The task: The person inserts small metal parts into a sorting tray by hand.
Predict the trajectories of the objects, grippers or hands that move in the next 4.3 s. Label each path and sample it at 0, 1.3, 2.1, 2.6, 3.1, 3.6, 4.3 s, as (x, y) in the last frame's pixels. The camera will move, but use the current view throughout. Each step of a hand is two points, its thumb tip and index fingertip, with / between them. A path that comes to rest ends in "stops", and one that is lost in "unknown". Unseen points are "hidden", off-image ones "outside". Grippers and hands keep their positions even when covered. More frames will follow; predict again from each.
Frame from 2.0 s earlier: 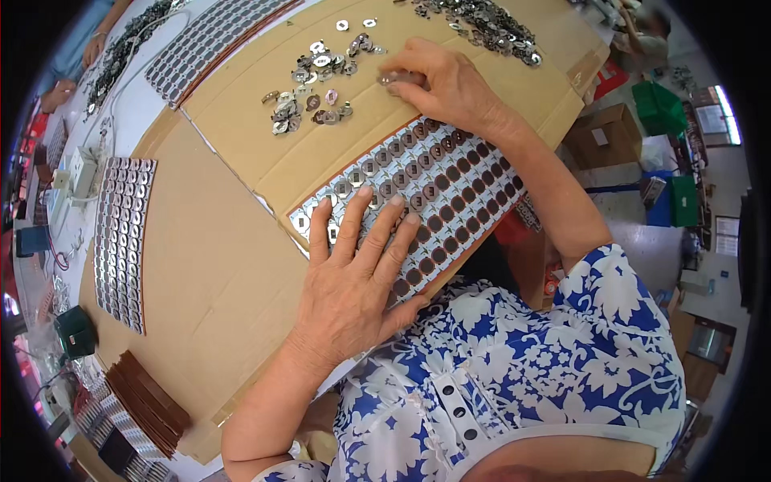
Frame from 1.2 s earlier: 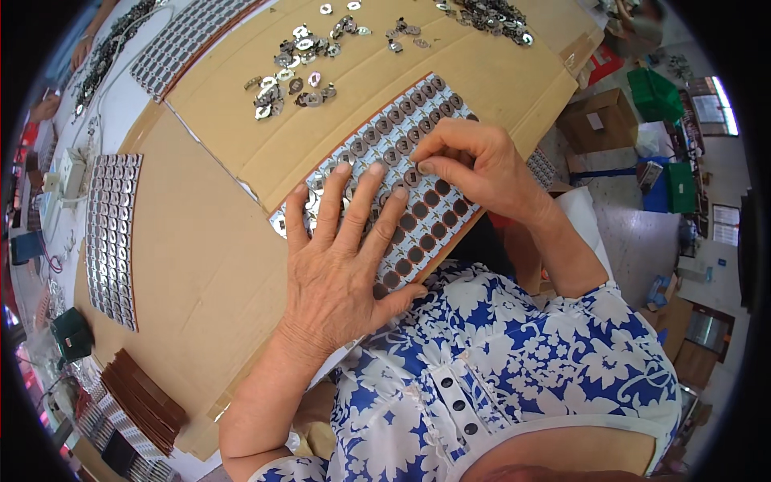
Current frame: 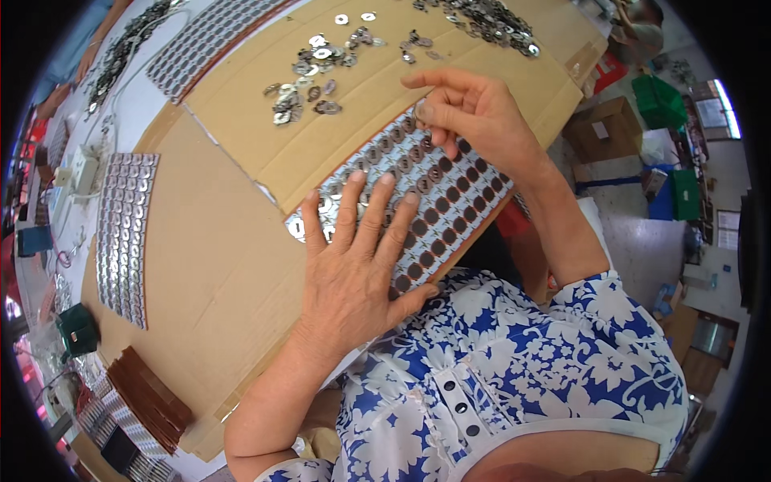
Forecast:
small oval metal part: hidden (447, 96) (468, 156) (455, 153) (446, 151) (451, 156) hidden
right hand: (417, 107)/(410, 110) (448, 112)/(444, 102) (470, 146)/(474, 149) (456, 152)/(452, 149) (454, 159)/(452, 152) (459, 161)/(457, 151) (425, 62)/(422, 52)

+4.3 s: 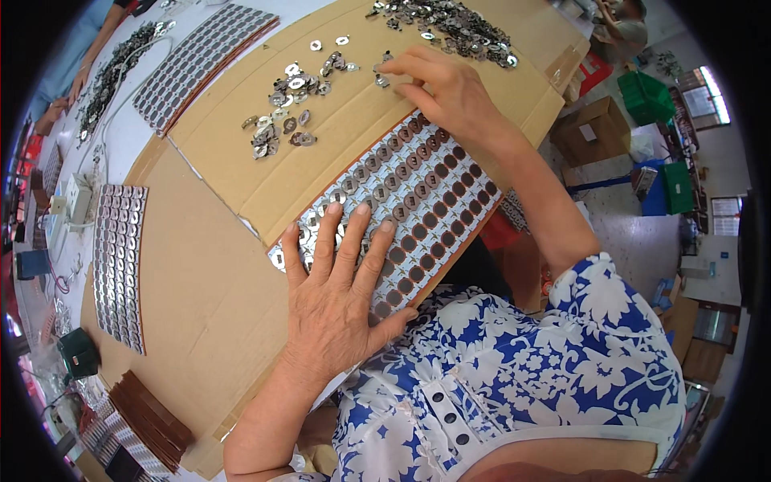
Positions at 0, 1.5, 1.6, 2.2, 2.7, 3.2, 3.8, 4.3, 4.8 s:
small oval metal part: (382, 80) (454, 118) (451, 117) (457, 121) (431, 159) (420, 170) hidden hidden hidden
small oval metal part: hidden (458, 76) (458, 76) (458, 76) (458, 76) (458, 76) (458, 76) (458, 76) (450, 143)
left hand: (406, 312)/(387, 225) (402, 298)/(362, 214) (406, 292)/(376, 205) (427, 283)/(413, 202) (424, 282)/(412, 204) (426, 283)/(414, 205) (424, 274)/(413, 201) unknown
right hand: (400, 84)/(397, 74) (457, 130)/(454, 117) (461, 128)/(459, 114) (454, 129)/(462, 121) (438, 159)/(432, 156) (429, 174)/(424, 167) (442, 89)/(443, 85) (443, 102)/(437, 94) (438, 149)/(428, 144)

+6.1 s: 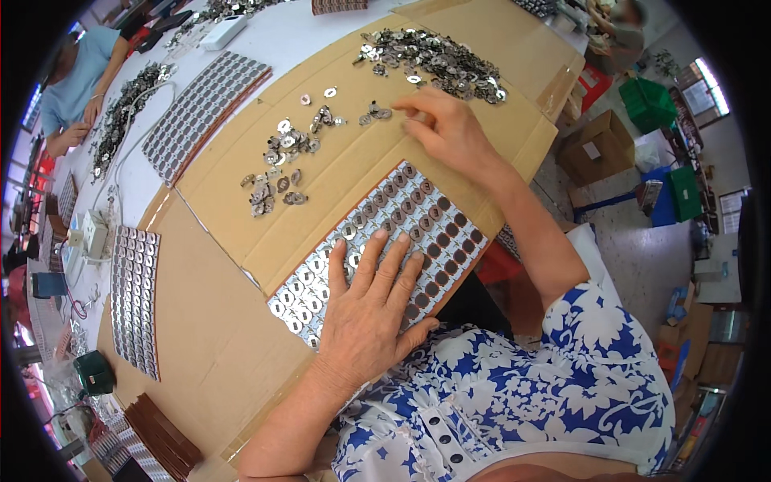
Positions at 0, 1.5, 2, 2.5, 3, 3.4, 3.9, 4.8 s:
light blue sorting tray with oval slots: (383, 253) (383, 253) (383, 253) (381, 256) (397, 244) (384, 232) stops
small oval metal part: hidden hidden hidden hidden (393, 110) (384, 122) (334, 284) (319, 268)
small oval metal part: hidden hidden hidden hidden hidden hidden (309, 303) (323, 291)
left hand: (433, 324)/(417, 257) (425, 322)/(411, 253) (427, 323)/(416, 254) (428, 329)/(416, 263) (431, 312)/(428, 246) (345, 152)/(352, 156) (205, 282)/(290, 241) (311, 298)/(315, 272)
right hand: (409, 125)/(411, 122) (438, 205)/(440, 199) (444, 210)/(443, 201) (456, 211)/(448, 200) (393, 109)/(393, 94) (387, 114)/(375, 124) (344, 271)/(332, 257) (331, 269)/(326, 264)

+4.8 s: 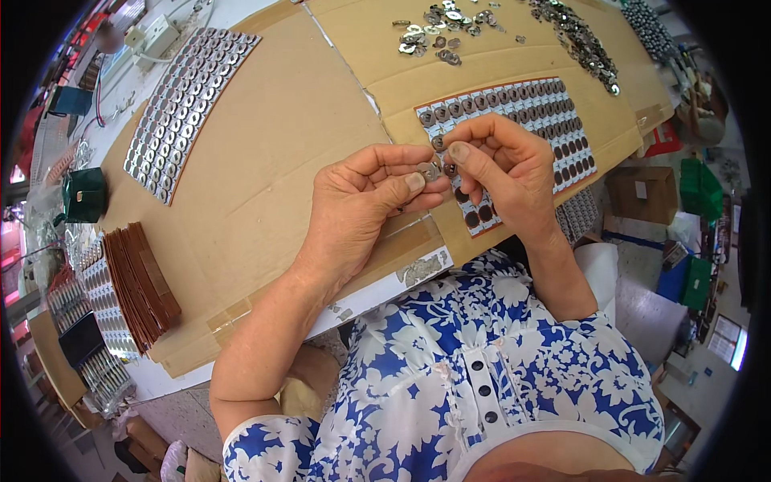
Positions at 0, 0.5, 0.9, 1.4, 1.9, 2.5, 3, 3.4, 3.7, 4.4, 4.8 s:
small oval metal part: (438, 147) (422, 170) (420, 173) (405, 164) (395, 157) (408, 167) (414, 192) (411, 197) (403, 187) (397, 167) (464, 167)
small oval metal part: (429, 172) (394, 185) (365, 197) (366, 198) (366, 200) (363, 205) (360, 209) (357, 212) hidden hidden hidden
left hand: (416, 173)/(425, 151) (412, 175)/(417, 154) (406, 182)/(406, 178) (396, 171)/(393, 167) (384, 158)/(385, 162) (401, 172)/(398, 176) (400, 195)/(397, 200) (401, 210)/(398, 212) (383, 194)/(378, 192) (379, 162)/(378, 172) (408, 191)/(432, 167)
right hand: (452, 153)/(447, 146) (436, 172)/(434, 158) (432, 167)/(429, 171) (420, 148)/(409, 168) (410, 175)/(401, 170) (423, 176)/(415, 175) (424, 183)/(424, 186) (411, 175)/(405, 193) (419, 168)/(409, 183) (411, 161)/(399, 159) (470, 165)/(470, 165)

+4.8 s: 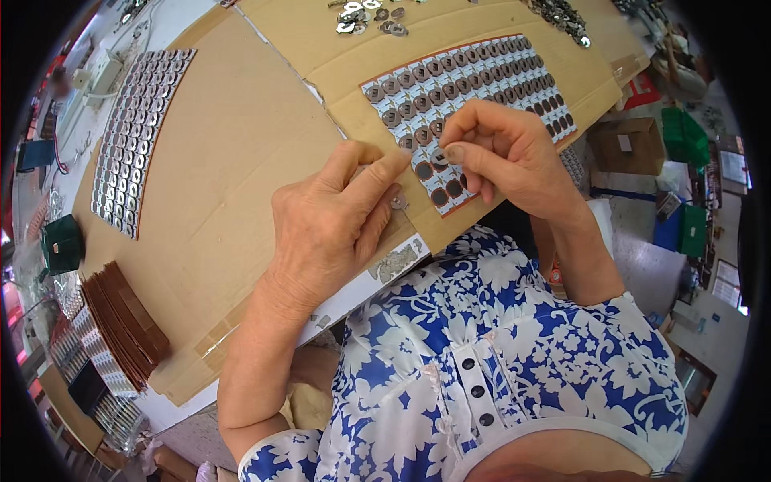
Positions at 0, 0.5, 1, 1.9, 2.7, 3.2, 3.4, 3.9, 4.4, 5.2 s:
small oval metal part: (441, 157) (427, 175) (423, 173) (420, 165) (411, 170) stops
small oval metal part: (399, 202) (399, 202) (399, 202) (399, 202) (399, 202) (379, 190) (369, 181) (428, 161) stops
left hand: (381, 193)/(403, 162) (386, 192)/(406, 151) (395, 164)/(409, 141) (397, 152)/(400, 134) (388, 156)/(394, 138) (358, 127)/(359, 108) (356, 125)/(357, 109) (400, 187)/(399, 160) (412, 196)/(414, 144) (185, 112)/(338, 75)
right hand: (447, 153)/(447, 154) (436, 164)/(434, 158) (430, 177)/(435, 169) (430, 170)/(441, 165) (419, 174)/(425, 165) (408, 192)/(402, 183) (394, 185)/(384, 179) (440, 159)/(438, 153) (438, 164)/(439, 157) (376, 150)/(376, 130)

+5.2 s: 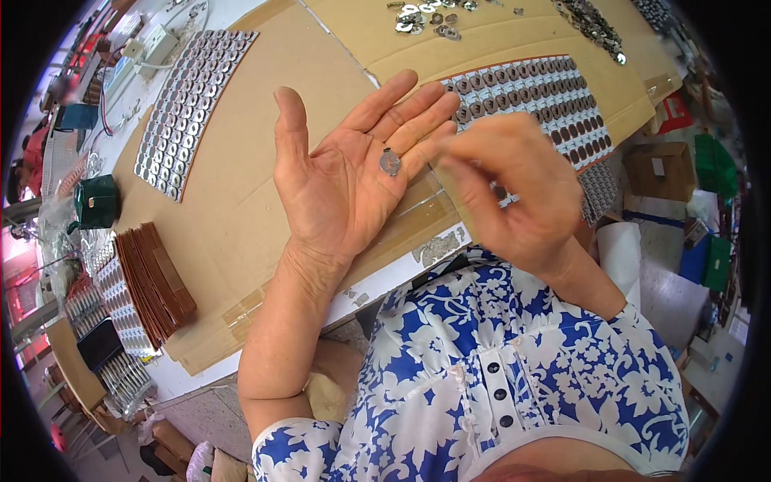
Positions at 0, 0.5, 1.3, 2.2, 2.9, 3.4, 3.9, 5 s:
small oval metal part: (390, 161) (519, 146) (489, 167) hidden hidden hidden hidden hidden
small oval metal part: hidden hidden hidden hidden (499, 42) (477, 139) (489, 143) (500, 153)
left hand: (264, 93)/(410, 81) (449, 198)/(458, 148) (470, 219)/(491, 184) (480, 225)/(492, 173) (493, 217)/(498, 149) (458, 129)/(466, 117) (473, 143)/(476, 129) (460, 200)/(497, 185)
right hand: (445, 155)/(448, 136) (524, 147)/(501, 136) (501, 173)/(497, 161) (511, 129)/(512, 116) (501, 52)/(507, 51) (485, 154)/(478, 135) (504, 149)/(498, 158) (507, 157)/(504, 145)

